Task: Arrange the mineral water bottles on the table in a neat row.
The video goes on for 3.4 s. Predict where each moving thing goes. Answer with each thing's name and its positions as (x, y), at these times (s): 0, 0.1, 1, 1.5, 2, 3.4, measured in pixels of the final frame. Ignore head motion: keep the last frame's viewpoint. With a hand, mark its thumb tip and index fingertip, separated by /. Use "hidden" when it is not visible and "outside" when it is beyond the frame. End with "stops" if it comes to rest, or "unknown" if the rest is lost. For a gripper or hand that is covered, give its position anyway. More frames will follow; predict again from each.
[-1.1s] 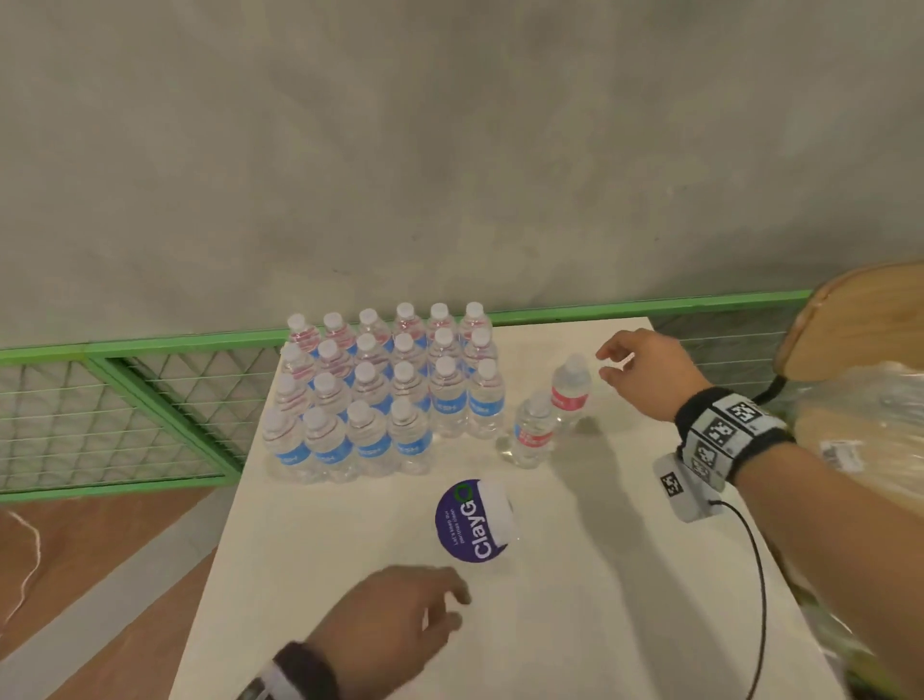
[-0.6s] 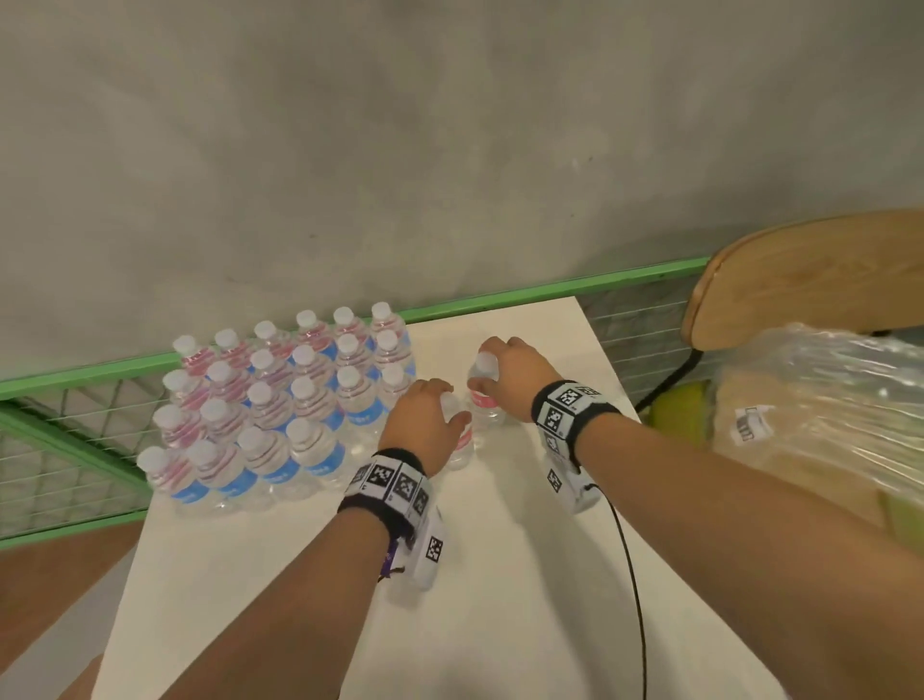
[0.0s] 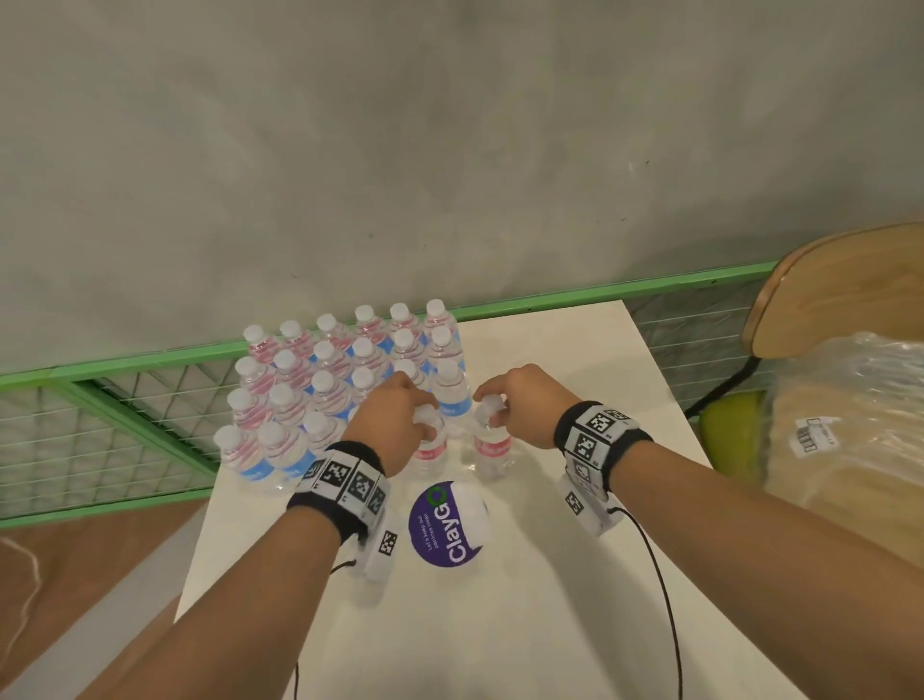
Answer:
small clear water bottle: (492, 439) (481, 436) (463, 434) (463, 436) (459, 443) (456, 433)
left hand: (432, 429)/(436, 401) (424, 426)/(432, 397) (432, 401)/(417, 398) (432, 403)/(414, 385) (420, 409)/(415, 388) (395, 424)/(400, 386)
right hand: (499, 417)/(480, 397) (485, 414)/(472, 400) (454, 419)/(458, 405) (451, 420)/(454, 405) (435, 421)/(455, 389) (452, 437)/(450, 390)

